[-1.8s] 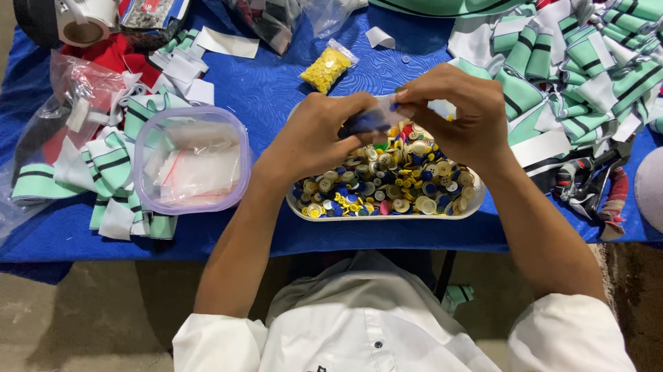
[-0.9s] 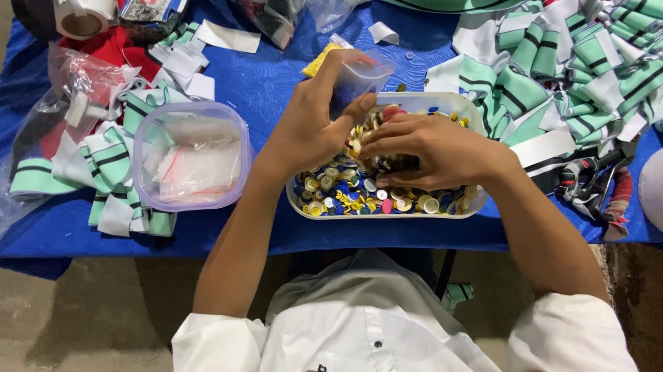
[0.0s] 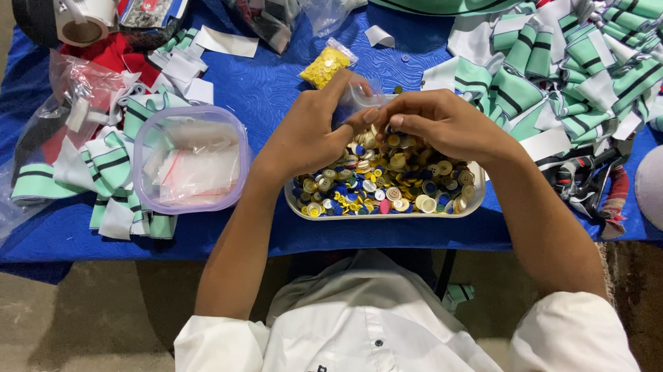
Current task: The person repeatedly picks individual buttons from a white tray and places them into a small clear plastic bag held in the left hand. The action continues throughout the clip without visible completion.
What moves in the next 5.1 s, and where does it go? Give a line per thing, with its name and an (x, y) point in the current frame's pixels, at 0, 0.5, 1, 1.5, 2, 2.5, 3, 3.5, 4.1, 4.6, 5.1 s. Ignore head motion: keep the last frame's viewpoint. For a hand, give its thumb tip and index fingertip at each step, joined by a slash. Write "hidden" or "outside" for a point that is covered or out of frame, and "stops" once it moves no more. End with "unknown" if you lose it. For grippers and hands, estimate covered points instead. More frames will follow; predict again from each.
small clear zip bag of blue buttons: (359, 100) (355, 104) (359, 103) (356, 104) (358, 105) (365, 121) (358, 95) (354, 92) (350, 89) (350, 94) (350, 96)
left hand: (376, 116)/(370, 98) (377, 118)/(371, 101) (378, 119)/(370, 103) (378, 120)/(370, 101) (380, 120)/(368, 105) (379, 146)/(364, 124) (379, 128)/(365, 85) (376, 120)/(358, 96) (364, 108)/(364, 81) (372, 107)/(365, 93) (374, 108)/(365, 96)
right hand: (389, 119)/(376, 128) (396, 126)/(381, 129) (391, 126)/(380, 117) (390, 130)/(381, 124) (390, 116)/(382, 105) (402, 107)/(388, 89) (404, 108)/(386, 103) (382, 142)/(376, 144) (378, 180)/(356, 161) (388, 136)/(371, 131) (391, 112)/(374, 116)

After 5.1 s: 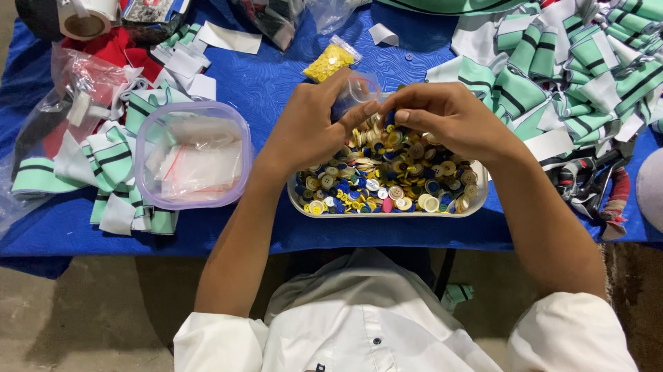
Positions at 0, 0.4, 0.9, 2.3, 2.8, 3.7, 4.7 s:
left hand: (379, 106)/(370, 94) (376, 97)/(366, 96) (380, 110)/(370, 81) (381, 122)/(369, 89) (379, 114)/(369, 99) (373, 110)/(377, 82) (371, 110)/(375, 81)
right hand: (396, 111)/(379, 115) (398, 115)/(379, 110) (399, 132)/(377, 126) (391, 114)/(394, 113) (383, 152)/(372, 137) (388, 129)/(372, 127) (390, 128)/(375, 126)

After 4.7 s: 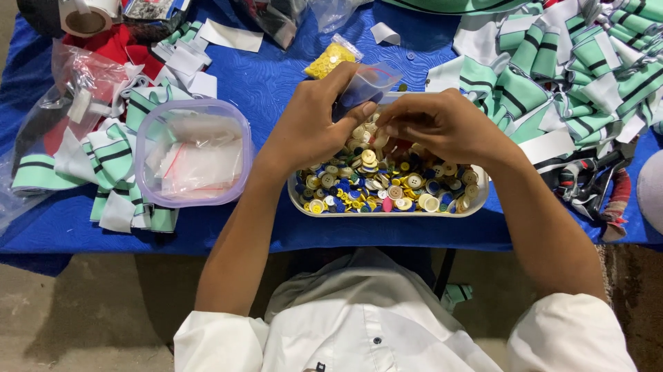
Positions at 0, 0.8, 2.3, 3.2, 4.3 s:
small clear zip bag of blue buttons: (366, 87) (365, 86) (372, 111) (372, 107) (374, 113)
left hand: (373, 109)/(377, 79) (374, 107)/(378, 79) (386, 129)/(373, 108) (388, 121)/(379, 110) (389, 132)/(375, 119)
right hand: (392, 127)/(377, 124) (403, 137)/(402, 141) (410, 111)/(408, 91) (408, 144)/(398, 142) (417, 119)/(407, 109)

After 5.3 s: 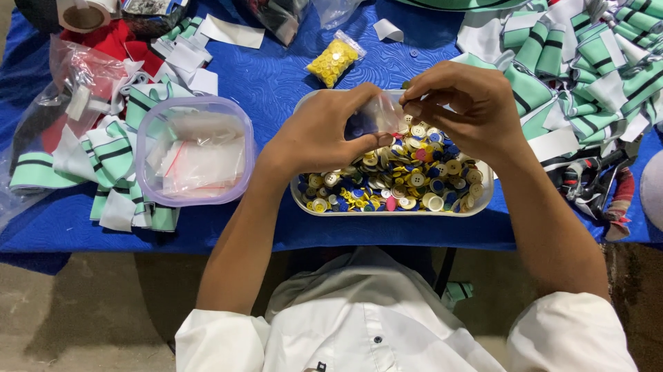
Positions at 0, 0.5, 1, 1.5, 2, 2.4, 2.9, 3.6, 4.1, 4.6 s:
small clear zip bag of blue buttons: (375, 116) (377, 116) (377, 122) (374, 125) (374, 127) (375, 124) (375, 126) stops
left hand: (387, 140)/(383, 111) (381, 143)/(395, 102) (381, 143)/(395, 109) (381, 141)/(393, 108) (381, 139)/(392, 106) (385, 138)/(395, 106) (379, 139)/(388, 116) (372, 141)/(380, 123) stops
right hand: (408, 113)/(406, 97) (410, 101)/(407, 98) (403, 124)/(405, 130) (400, 132)/(396, 125) (395, 133)/(396, 127) (397, 134)/(402, 125) (397, 131)/(394, 126) (393, 132)/(389, 127) (394, 124)/(391, 126) (391, 133)/(385, 131)

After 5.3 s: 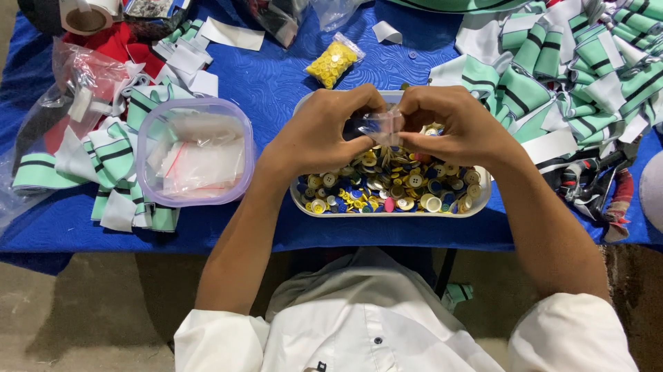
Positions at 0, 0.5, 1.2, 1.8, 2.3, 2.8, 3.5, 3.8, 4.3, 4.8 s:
small clear zip bag of blue buttons: (374, 125) (373, 110) (377, 102) (374, 90) (369, 83) (369, 82) (368, 82) (367, 78) (366, 85) (364, 95)
left hand: (384, 138)/(383, 112) (383, 128)/(383, 105) (384, 133)/(386, 93) (377, 117)/(382, 74) (380, 104)/(381, 69) (376, 101)/(369, 86) (381, 109)/(379, 69) (376, 101)/(368, 83) (374, 102)/(372, 86) (390, 115)/(375, 90)
right hand: (395, 136)/(394, 126) (406, 118)/(402, 115) (411, 106)/(409, 104) (421, 113)/(407, 116) (394, 145)/(375, 133) (386, 176)/(372, 150) (396, 121)/(384, 119) (400, 110)/(383, 113) (398, 123)/(381, 109) (400, 121)/(398, 107)

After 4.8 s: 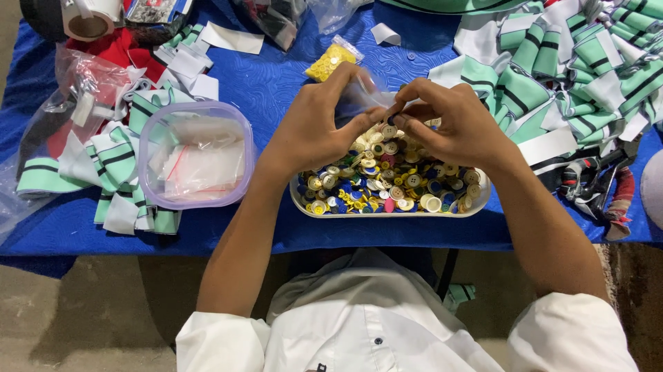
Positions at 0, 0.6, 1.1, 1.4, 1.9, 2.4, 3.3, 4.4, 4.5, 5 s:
small clear zip bag of blue buttons: (362, 97) (366, 108) (370, 113) (362, 92) (358, 89) (362, 84) (357, 83) (358, 89) stops
left hand: (387, 116)/(372, 92) (385, 124)/(377, 106) (388, 128)/(376, 115) (382, 109)/(367, 84) (367, 124)/(363, 73) (381, 120)/(369, 59) (380, 108)/(368, 68) (379, 109)/(372, 76) (378, 108)/(371, 73) (368, 108)/(375, 81)
right hand: (398, 122)/(396, 109) (407, 111)/(400, 106) (415, 105)/(398, 98) (403, 128)/(394, 129) (391, 163)/(376, 148) (393, 129)/(380, 124) (401, 110)/(383, 113) (396, 127)/(385, 118) (394, 130)/(382, 120) (397, 122)/(387, 115)

